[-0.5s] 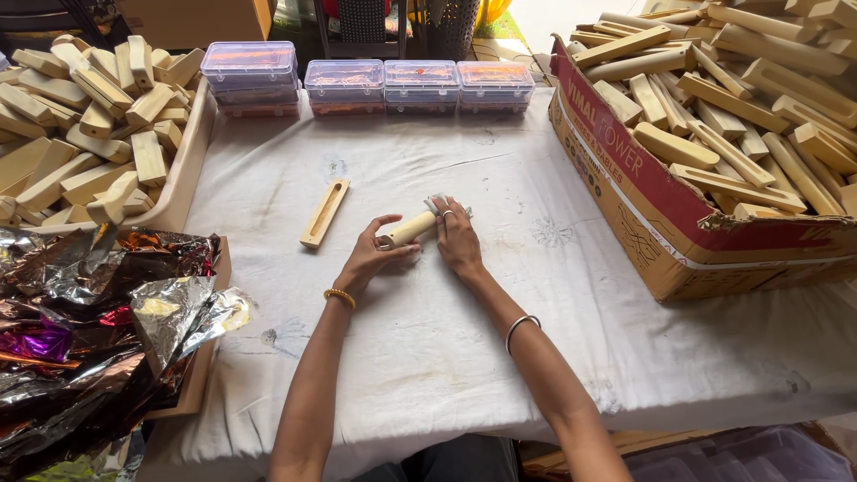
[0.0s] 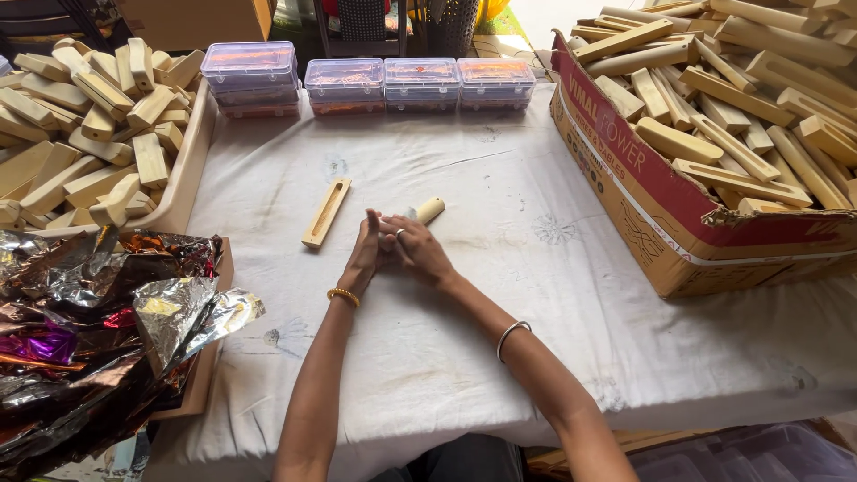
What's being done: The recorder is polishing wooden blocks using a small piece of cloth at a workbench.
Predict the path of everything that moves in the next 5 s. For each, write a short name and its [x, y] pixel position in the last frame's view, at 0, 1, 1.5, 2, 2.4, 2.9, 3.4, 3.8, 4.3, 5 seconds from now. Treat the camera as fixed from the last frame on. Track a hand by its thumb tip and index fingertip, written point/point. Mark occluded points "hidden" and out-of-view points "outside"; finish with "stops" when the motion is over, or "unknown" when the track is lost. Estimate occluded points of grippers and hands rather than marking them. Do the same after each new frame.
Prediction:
grooved wooden block: [415, 220] [421, 222] [416, 233] [410, 236] [419, 228] [409, 236] [413, 231] [435, 234] [424, 235] [418, 227]
small grey cloth: [396, 225] [383, 227] [449, 214] [418, 221] [389, 237] [433, 199] [442, 214] [437, 218] [432, 222] [526, 222]
left hand: [365, 212]/[378, 215] [394, 244]/[398, 236] [413, 243]/[409, 231] [405, 247]/[398, 223] [400, 256]/[398, 218] [409, 255]/[392, 212] [405, 243]/[400, 213] [409, 240]/[416, 232] [403, 233]/[416, 221] [393, 233]/[397, 224]
right hand: [386, 241]/[376, 221] [391, 243]/[377, 222] [449, 212]/[445, 214] [423, 227]/[420, 222] [400, 245]/[395, 241] [430, 215]/[429, 208] [437, 215]/[434, 207] [403, 236]/[399, 233] [440, 217]/[437, 216] [425, 242]/[451, 186]

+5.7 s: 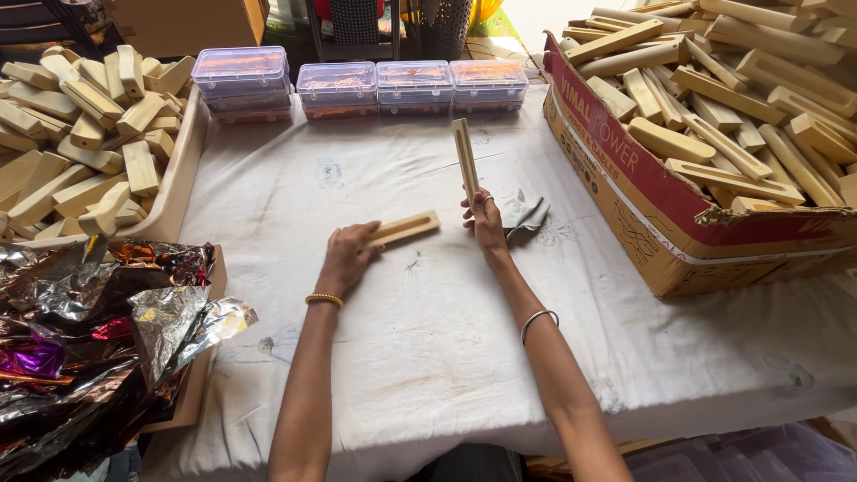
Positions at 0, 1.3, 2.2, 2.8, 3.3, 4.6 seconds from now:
grooved wooden block: [466, 163] [409, 229] [407, 229] [407, 230] [408, 230] [408, 222]
right hand: [476, 190]/[462, 187] [432, 242]/[430, 220] stops

